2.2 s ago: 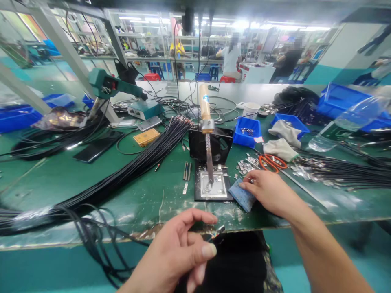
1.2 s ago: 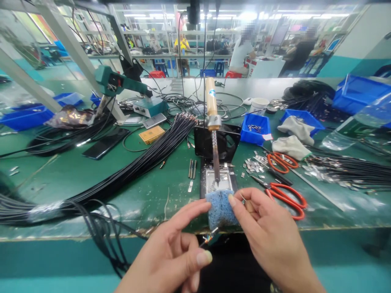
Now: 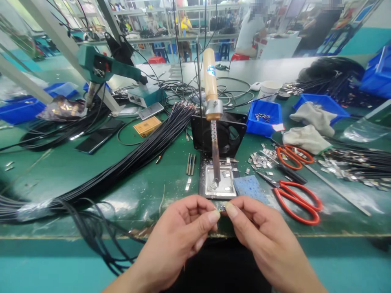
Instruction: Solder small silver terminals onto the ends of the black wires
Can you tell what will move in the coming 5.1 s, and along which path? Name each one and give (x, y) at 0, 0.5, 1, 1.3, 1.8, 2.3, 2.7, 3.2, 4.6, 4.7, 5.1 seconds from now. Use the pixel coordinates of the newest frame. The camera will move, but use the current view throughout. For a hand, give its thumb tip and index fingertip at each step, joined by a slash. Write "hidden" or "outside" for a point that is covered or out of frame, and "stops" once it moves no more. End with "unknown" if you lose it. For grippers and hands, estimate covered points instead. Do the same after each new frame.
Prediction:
black cable with silver terminal: (222, 210) (222, 215) (224, 213) (224, 210) (221, 199) (220, 192) (219, 190) stops
left hand: (224, 209)/(219, 217) (222, 212)/(218, 228) (225, 211)/(221, 224) (225, 207)/(217, 221) (224, 197)/(212, 209) (221, 190)/(210, 200) (221, 187)/(210, 197) (221, 187)/(210, 196) (225, 185)/(211, 195) stops
right hand: (227, 205)/(226, 227) (228, 211)/(224, 223) (229, 210)/(229, 228) (228, 207)/(228, 227) (225, 195)/(225, 216) (224, 186)/(225, 209) (225, 187)/(225, 208) (224, 184)/(225, 207) stops

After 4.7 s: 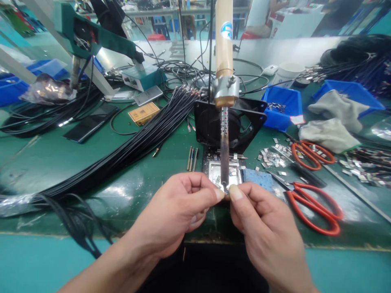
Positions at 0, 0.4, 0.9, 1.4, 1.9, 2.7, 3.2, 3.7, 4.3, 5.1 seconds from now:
left hand: (234, 190)/(217, 201) (234, 188)/(216, 200) (230, 189)/(217, 201) (230, 189)/(217, 201) (227, 188)/(216, 200) stops
right hand: (233, 188)/(235, 214) (232, 186)/(234, 213) (233, 186)/(235, 213) (233, 187)/(235, 214) (233, 188)/(235, 215) (232, 195)/(228, 212) (231, 194)/(228, 215) (232, 193)/(233, 219) stops

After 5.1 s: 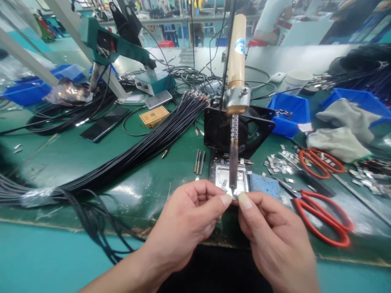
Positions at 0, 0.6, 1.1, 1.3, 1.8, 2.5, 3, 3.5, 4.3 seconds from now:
black cable with silver terminal: (235, 199) (232, 201) (236, 207) (233, 205) (234, 205) (234, 201) (233, 199) (233, 198) (233, 195)
thin solder wire: hidden hidden (249, 211) (247, 208) (242, 214) (241, 204) (238, 202) stops
left hand: (235, 192)/(227, 204) (232, 194)/(225, 207) (238, 206)/(227, 209) (232, 201)/(223, 209) (233, 197)/(225, 211) (235, 194)/(224, 207) (234, 193)/(222, 207) (235, 189)/(222, 205) (234, 188)/(222, 204)
right hand: (242, 197)/(239, 219) (239, 202)/(232, 214) (259, 217)/(254, 225) (258, 226)/(255, 211) (257, 218)/(253, 209) (245, 213)/(243, 213) (242, 211)/(240, 212) (241, 209)/(238, 209) (242, 206)/(238, 207)

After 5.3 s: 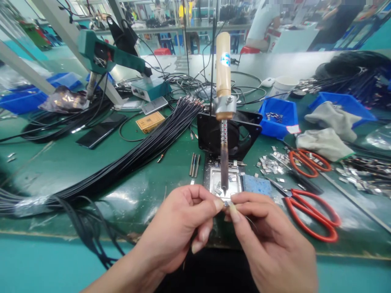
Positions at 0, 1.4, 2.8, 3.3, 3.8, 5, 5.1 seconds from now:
blue sponge: (257, 186) (257, 186) (257, 186) (257, 186) (255, 191) (223, 219) (223, 210)
black cable with silver terminal: (225, 203) (223, 198) (224, 198) (222, 212) (218, 229) (217, 243) (216, 234)
left hand: (226, 197)/(217, 211) (225, 191)/(220, 204) (226, 190)/(220, 203) (222, 206)/(218, 217) (219, 234)/(214, 240) (215, 262)/(213, 211) (216, 254)/(213, 208)
right hand: (236, 214)/(234, 215) (231, 202)/(233, 212) (233, 202)/(236, 210) (287, 198)/(296, 201) (268, 190)/(266, 198) (243, 220)/(243, 229) (241, 213)/(240, 222)

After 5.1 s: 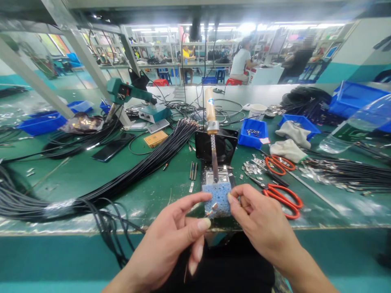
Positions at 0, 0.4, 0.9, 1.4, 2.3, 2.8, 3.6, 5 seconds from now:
blue sponge: (217, 199) (246, 194) stops
black cable with silver terminal: (212, 212) (215, 220) (221, 225) (226, 231) (229, 228) (229, 227) (227, 222) (221, 204)
left hand: (212, 218)/(210, 198) (215, 225)/(211, 221) (220, 229)/(220, 222) (224, 231)/(223, 236) (228, 224)/(223, 231) (230, 223)/(226, 230) (228, 217)/(223, 228) (221, 200)/(215, 209)
right hand: (229, 198)/(230, 206) (257, 193)/(256, 197) (229, 218)/(229, 238) (227, 223)/(230, 238) (234, 221)/(234, 238) (233, 220)/(236, 240) (231, 214)/(236, 234) (241, 210)/(236, 202)

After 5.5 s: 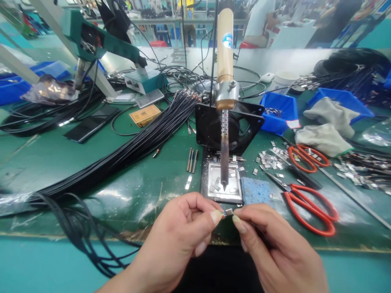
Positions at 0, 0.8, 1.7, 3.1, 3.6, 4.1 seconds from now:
black cable with silver terminal: (226, 213) (224, 212) (226, 213) (227, 211) (227, 206) (225, 199)
thin solder wire: (235, 215) (221, 234) (238, 217) (230, 215) (230, 209) (229, 203)
left hand: (225, 208)/(217, 221) (224, 206)/(216, 216) (224, 209)/(219, 220) (227, 206)/(221, 217) (230, 200)/(220, 214) (228, 194)/(218, 209)
right hand: (240, 222)/(234, 222) (230, 242)/(229, 246) (245, 228)/(244, 229) (237, 226)/(235, 226) (238, 222)/(234, 221) (235, 213)/(232, 213)

